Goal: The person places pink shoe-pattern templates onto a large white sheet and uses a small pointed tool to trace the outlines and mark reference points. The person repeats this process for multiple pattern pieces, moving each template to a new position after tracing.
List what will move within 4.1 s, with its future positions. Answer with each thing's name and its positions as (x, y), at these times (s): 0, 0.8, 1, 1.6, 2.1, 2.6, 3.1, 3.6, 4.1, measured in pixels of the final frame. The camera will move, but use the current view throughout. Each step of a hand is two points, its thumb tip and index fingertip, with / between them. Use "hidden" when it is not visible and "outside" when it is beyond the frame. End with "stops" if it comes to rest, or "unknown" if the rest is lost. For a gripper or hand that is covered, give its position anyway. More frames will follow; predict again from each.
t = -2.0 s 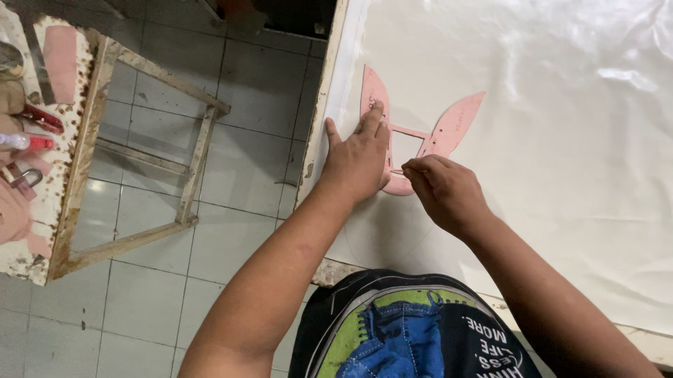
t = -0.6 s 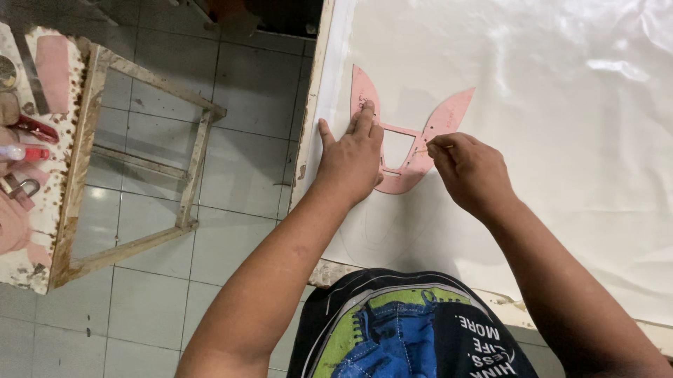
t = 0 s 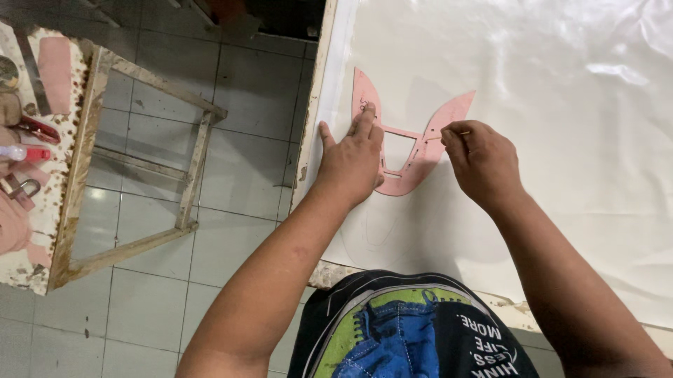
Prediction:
pink U-shaped shoe template: (402, 132) (402, 132) (402, 132) (402, 132) (402, 132) (402, 132) (458, 194) (478, 210) (574, 211)
thin pointed marking tool: (442, 136) (449, 129) (447, 133) (392, 117) (388, 129) (426, 129) (482, 178) (530, 221) hidden
left hand: (377, 180)/(374, 133) (380, 181)/(371, 143) (379, 182)/(370, 146) (371, 161)/(371, 140) (367, 163)/(368, 142) (381, 182)/(370, 132) (345, 212)/(327, 178) (336, 208)/(321, 178) (342, 218)/(340, 191)
right hand: (445, 134)/(451, 134) (455, 126)/(457, 126) (449, 134)/(452, 133) (396, 119)/(395, 113) (391, 129)/(393, 123) (433, 117)/(420, 112) (458, 221)/(488, 183) (488, 228)/(532, 218) (593, 237)/(616, 241)

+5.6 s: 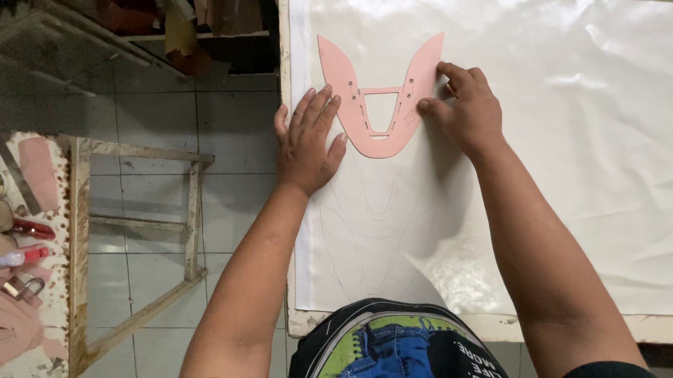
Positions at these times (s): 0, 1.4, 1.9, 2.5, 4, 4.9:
pink U-shaped shoe template: (381, 90) (381, 91) (383, 84) (405, 78) (435, 92) (435, 92)
thin pointed marking tool: (447, 87) (451, 88) hidden hidden (407, 230) (397, 304)
left hand: (343, 138)/(337, 99) (342, 128)/(332, 84) (353, 189)/(346, 156) (333, 294)/(311, 269) stops
right hand: (421, 106)/(441, 68) (428, 103)/(442, 62) (416, 109)/(436, 64) (439, 104)/(454, 73) (396, 234)/(392, 232) (395, 312)/(391, 306)

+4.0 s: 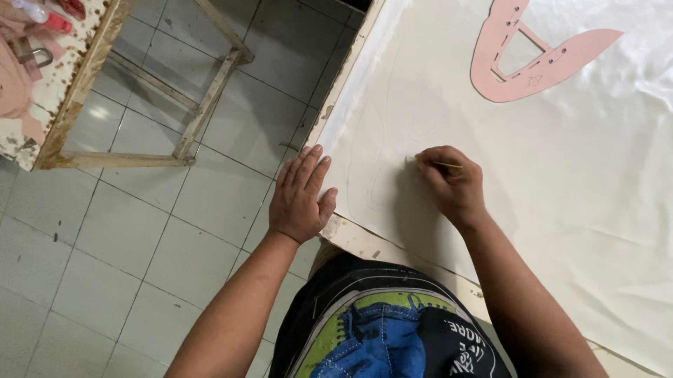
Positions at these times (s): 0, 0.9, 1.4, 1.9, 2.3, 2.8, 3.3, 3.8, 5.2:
pink U-shaped shoe template: (10, 82) (10, 82) (10, 82) (10, 82) (10, 82) outside outside outside (495, 54)
thin pointed marking tool: (436, 163) (390, 229) (413, 215) (399, 148) (388, 99) (394, 104) (397, 109) (388, 102) (597, 70)
left hand: (333, 189)/(327, 159) (333, 189)/(327, 157) (334, 190)/(328, 158) (329, 191)/(316, 155) (63, 95)/(72, 107) outside/(13, 85) outside outside (431, 115)/(419, 130)
right hand: (424, 163)/(421, 160) (384, 236)/(383, 228) (402, 216)/(394, 214) (355, 121)/(358, 102) (373, 108)/(391, 103) (374, 100)/(397, 101) (380, 110)/(400, 112) (370, 117)/(387, 106) (561, 73)/(560, 71)

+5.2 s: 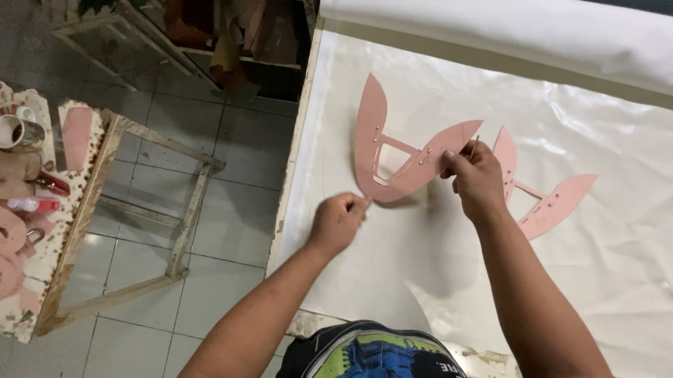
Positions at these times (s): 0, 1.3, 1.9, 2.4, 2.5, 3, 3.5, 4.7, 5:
pink U-shaped shoe template: (400, 145) (382, 115) stops
thin pointed marking tool: (474, 144) (446, 108) stops
left hand: (367, 203)/(363, 215) (345, 126)/(342, 102) (345, 129)/(341, 107) (345, 128)/(342, 104) (345, 128)/(342, 104) (345, 128)/(342, 104) (347, 129)/(342, 106) (355, 147)/(346, 111) (355, 145)/(346, 110)
right hand: (449, 152)/(451, 148) (429, 120)/(438, 98) (426, 125)/(438, 102) stops

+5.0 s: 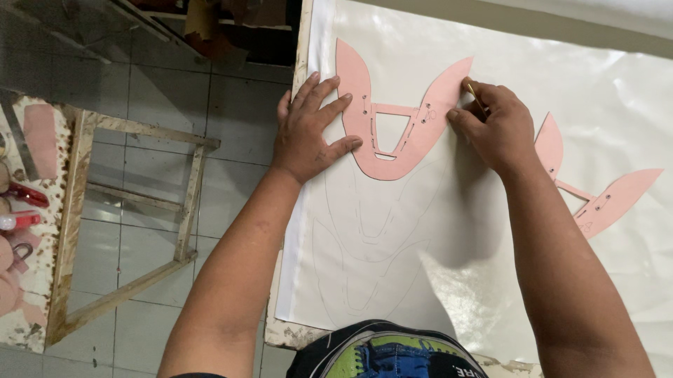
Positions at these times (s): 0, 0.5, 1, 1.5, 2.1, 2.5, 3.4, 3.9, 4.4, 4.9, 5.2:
thin pointed marking tool: (475, 96) (474, 95) (471, 94) (473, 94) (471, 93) (471, 93) (392, 53) (341, 102) (336, 58) (344, 19) (364, 53)
left hand: (362, 146)/(350, 101) (363, 146)/(350, 101) (360, 158)/(351, 100) (361, 155)/(350, 100) (362, 155)/(349, 100) (363, 157)/(347, 100) (377, 132)/(372, 99) (387, 134)/(383, 102) (382, 146)/(371, 111) (366, 137)/(358, 103) (364, 120)/(340, 87)
right hand: (451, 113)/(468, 85) (451, 114)/(469, 84) (451, 114)/(468, 84) (451, 115)/(469, 83) (451, 114)/(468, 82) (451, 114)/(467, 81) (391, 62)/(393, 54) (339, 112)/(340, 113) (334, 55)/(341, 60) (347, 17)/(348, 24) (369, 47)/(372, 54)

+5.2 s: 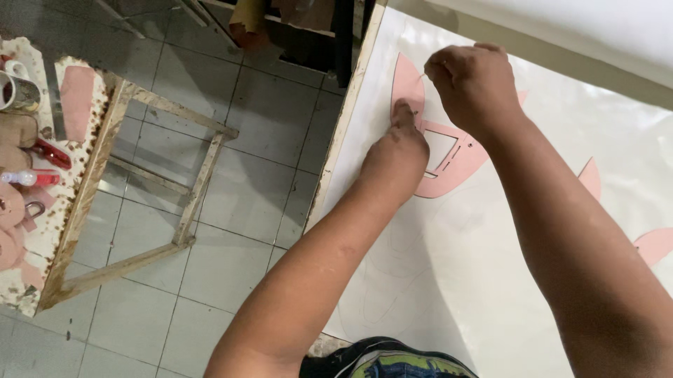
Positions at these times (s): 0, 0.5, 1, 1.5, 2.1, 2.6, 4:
thin pointed marking tool: (426, 71) (438, 116) (439, 128) (447, 162) (482, 123) (480, 125) (549, 87)
left hand: (413, 135)/(394, 100) (418, 139)/(409, 134) (401, 154)/(407, 134) (407, 172)/(412, 136) (429, 166)/(451, 125) (432, 152)/(456, 125) (432, 158)/(466, 130)
right hand: (433, 66)/(433, 73) (444, 112)/(444, 115) (446, 128)/(445, 126) (458, 158)/(456, 161) (488, 117)/(490, 118) (488, 123)/(489, 124) (560, 85)/(556, 90)

